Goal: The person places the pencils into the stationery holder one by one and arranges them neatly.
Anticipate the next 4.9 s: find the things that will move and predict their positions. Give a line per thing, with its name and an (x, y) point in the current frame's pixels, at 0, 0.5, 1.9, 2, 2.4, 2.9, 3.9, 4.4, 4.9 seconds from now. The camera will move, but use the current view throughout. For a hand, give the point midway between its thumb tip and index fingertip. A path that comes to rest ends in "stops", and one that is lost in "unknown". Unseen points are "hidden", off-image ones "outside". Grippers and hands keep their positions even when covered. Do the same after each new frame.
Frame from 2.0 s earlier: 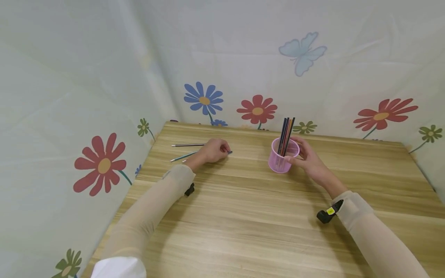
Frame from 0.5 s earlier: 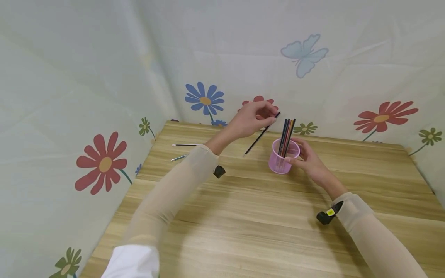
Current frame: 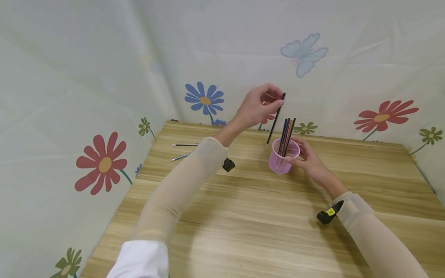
dark navy pencil: (276, 119) (285, 122) (285, 142) (285, 142) (284, 142) (284, 142) hidden hidden hidden
left hand: (278, 101) (284, 101) (285, 121) (285, 121) (284, 123) (282, 125) (243, 128) (224, 137) (220, 143)

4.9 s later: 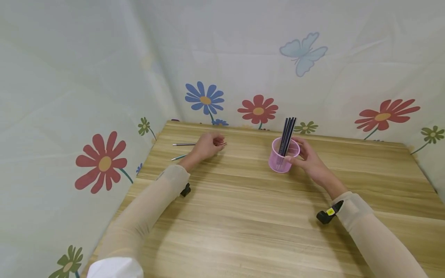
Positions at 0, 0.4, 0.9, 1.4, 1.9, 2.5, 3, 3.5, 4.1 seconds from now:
left hand: (220, 142) (220, 143) (221, 148) (220, 153) stops

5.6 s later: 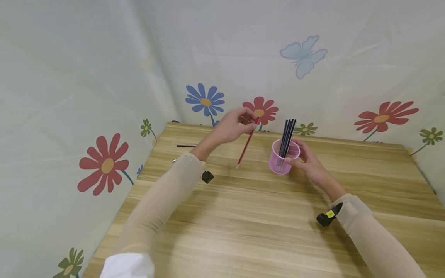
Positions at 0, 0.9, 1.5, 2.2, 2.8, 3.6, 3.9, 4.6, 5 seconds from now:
red pencil: (248, 143) (278, 120) (281, 124) (281, 136) (280, 140) stops
left hand: (251, 124) (276, 101) (277, 104) (279, 117) (278, 122) (276, 129) (269, 131) (223, 135) (205, 142)

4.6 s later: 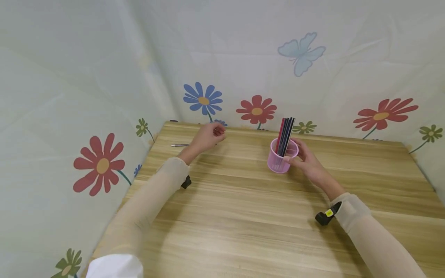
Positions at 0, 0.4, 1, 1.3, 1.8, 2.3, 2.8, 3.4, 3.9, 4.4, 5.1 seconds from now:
teal pencil: (193, 153) (193, 153) (194, 153) (194, 154) (194, 154) (206, 146) (226, 146) (253, 132) (272, 120) (280, 117) (281, 135)
left hand: (221, 134) (204, 141) (207, 146) (207, 147) (208, 146) (217, 131) (234, 129) (259, 116) (275, 101) (277, 97) (279, 115)

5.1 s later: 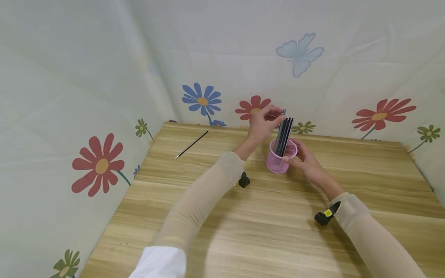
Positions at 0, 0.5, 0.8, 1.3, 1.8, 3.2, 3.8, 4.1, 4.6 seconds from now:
left hand: (278, 115) (279, 121) (277, 120) (273, 124) (254, 125) (204, 127) (201, 132) (202, 136) (207, 145)

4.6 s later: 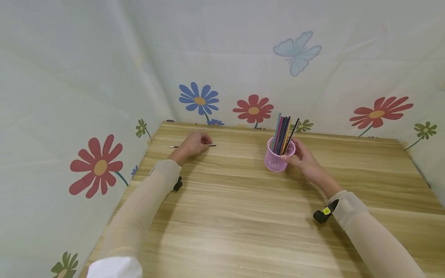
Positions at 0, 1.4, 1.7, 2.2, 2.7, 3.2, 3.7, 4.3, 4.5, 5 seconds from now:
black pencil: (193, 146) (208, 149) (222, 146) (249, 137) (277, 122) (283, 127) (285, 134) (285, 140) stops
left hand: (206, 144) (218, 139) (232, 136) (254, 123) (277, 106) (283, 108) (285, 117) (287, 124) (286, 124) (280, 124)

